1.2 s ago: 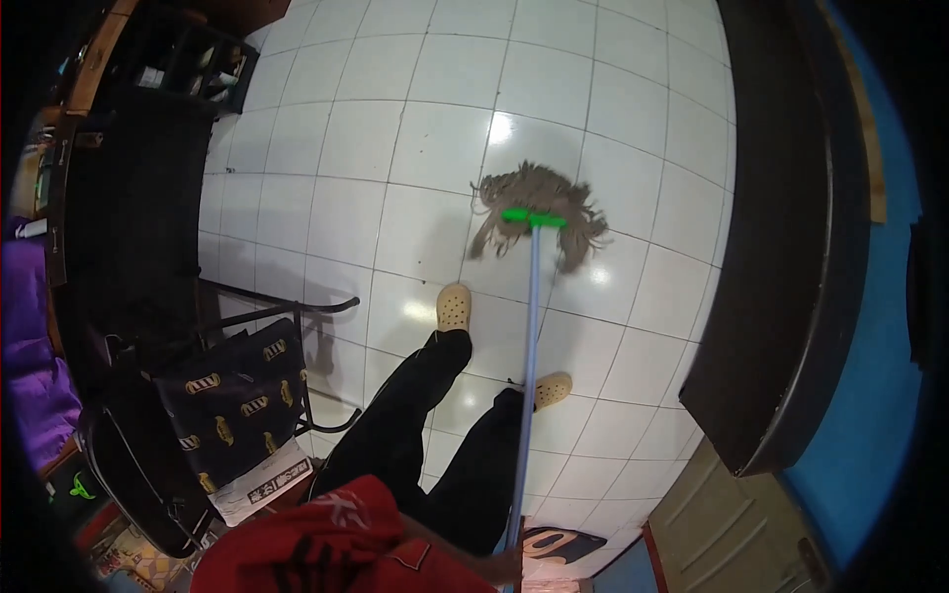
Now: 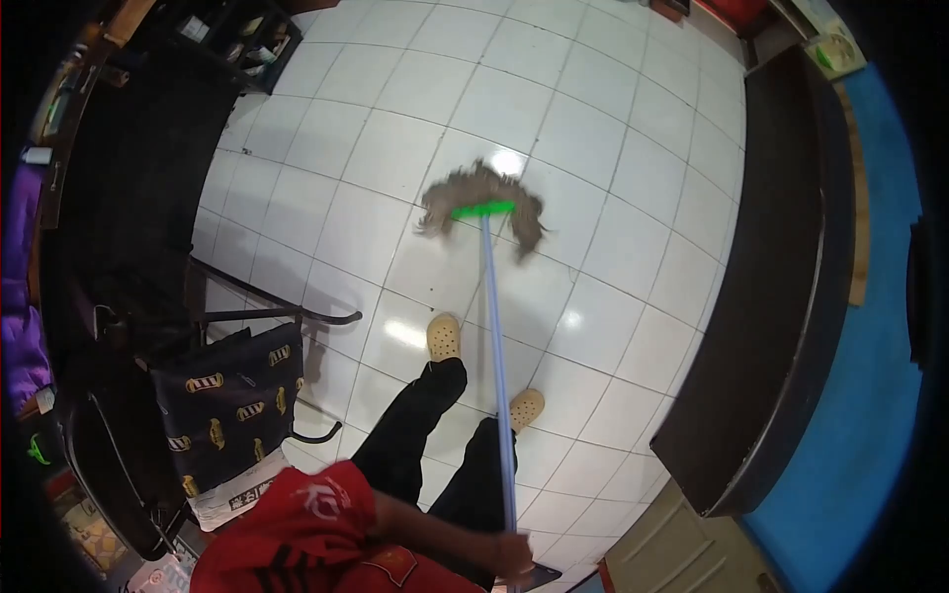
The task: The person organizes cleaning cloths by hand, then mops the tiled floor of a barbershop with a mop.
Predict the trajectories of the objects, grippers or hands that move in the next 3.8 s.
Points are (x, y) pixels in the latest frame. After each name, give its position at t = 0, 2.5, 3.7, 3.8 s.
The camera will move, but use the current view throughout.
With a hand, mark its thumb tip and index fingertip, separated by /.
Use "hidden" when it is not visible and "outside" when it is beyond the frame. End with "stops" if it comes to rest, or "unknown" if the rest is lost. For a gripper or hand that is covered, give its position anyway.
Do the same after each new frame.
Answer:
string mop with blue handle: (494, 319) (421, 310) (326, 220) (295, 203)
left hand: (522, 577)/(510, 566) (470, 442)/(483, 424) (410, 378)/(412, 372) (360, 323)/(364, 310)
right hand: (513, 591)/(528, 578) (519, 563)/(533, 545) (425, 412)/(447, 405) (372, 350)/(389, 344)

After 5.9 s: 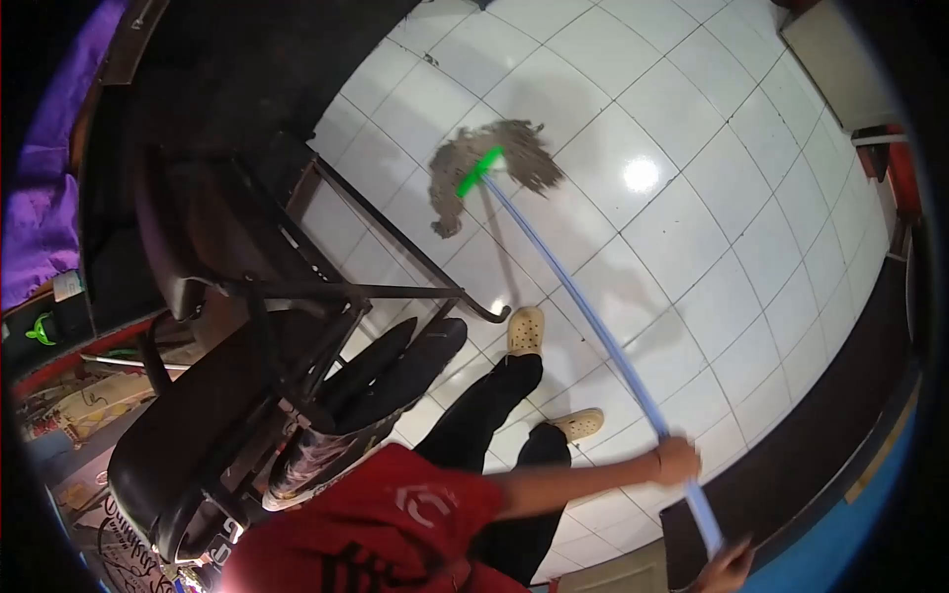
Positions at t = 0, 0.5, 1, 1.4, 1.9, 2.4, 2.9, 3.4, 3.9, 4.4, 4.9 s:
string mop with blue handle: (581, 304) (413, 213) (566, 391) (483, 288) (609, 429) (611, 431) (573, 385) (588, 555) (505, 478) outside outside
left hand: (682, 476)/(678, 475) (456, 290)/(449, 273) (638, 574)/(639, 563) (505, 343)/(499, 310) (632, 489)/(636, 479) (630, 548)/(649, 536) (564, 441)/(585, 423) outside (534, 525)/(539, 518) outside outside
right hand: (745, 536)/(745, 533) (492, 388)/(504, 363) outside (565, 408)/(563, 407) (679, 541)/(677, 538) (663, 587)/(661, 586) (611, 508)/(614, 503) outside outside/(536, 589) outside outside

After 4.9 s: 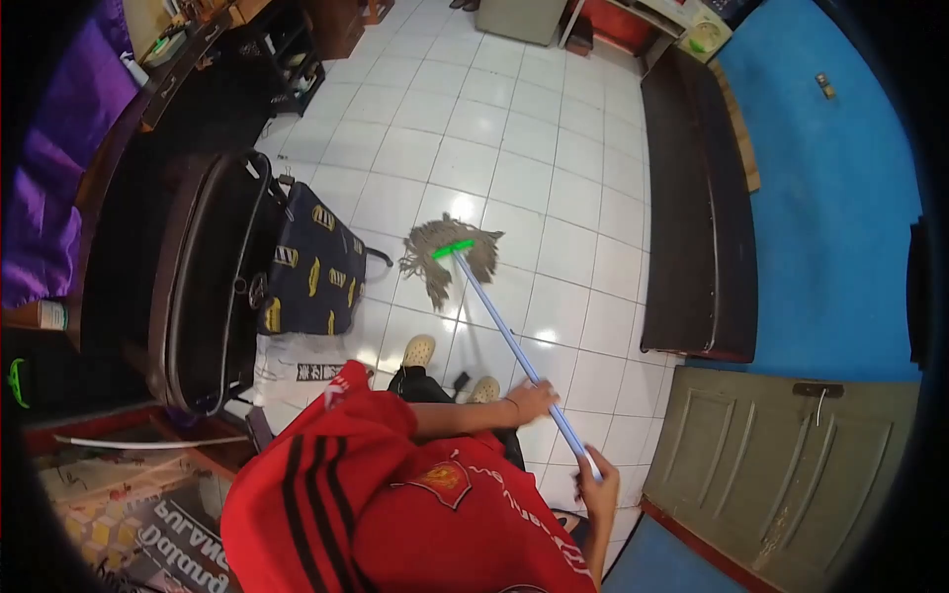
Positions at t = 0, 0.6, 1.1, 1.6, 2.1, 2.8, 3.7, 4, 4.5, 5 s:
string mop with blue handle: (501, 323) (449, 303) (481, 356) (509, 275) (519, 419) (633, 347) (670, 340) (693, 357) (697, 386) (717, 394)
left hand: (545, 414)/(551, 399) (479, 418)/(482, 407) (470, 482)/(464, 474) (505, 367)/(515, 345) (492, 513)/(509, 517) (593, 371)/(608, 369) (634, 370)/(639, 353) (656, 386)/(653, 383) (676, 431)/(678, 428) (693, 454)/(703, 446)
right hand: (579, 459)/(583, 448) (495, 460)/(505, 448) (469, 526)/(478, 518) (508, 400)/(518, 393) (508, 589)/(519, 584) (635, 435)/(637, 429) (684, 421)/(683, 419) (716, 441)/(714, 438) (712, 479)/(707, 480) (721, 480)/(716, 479)

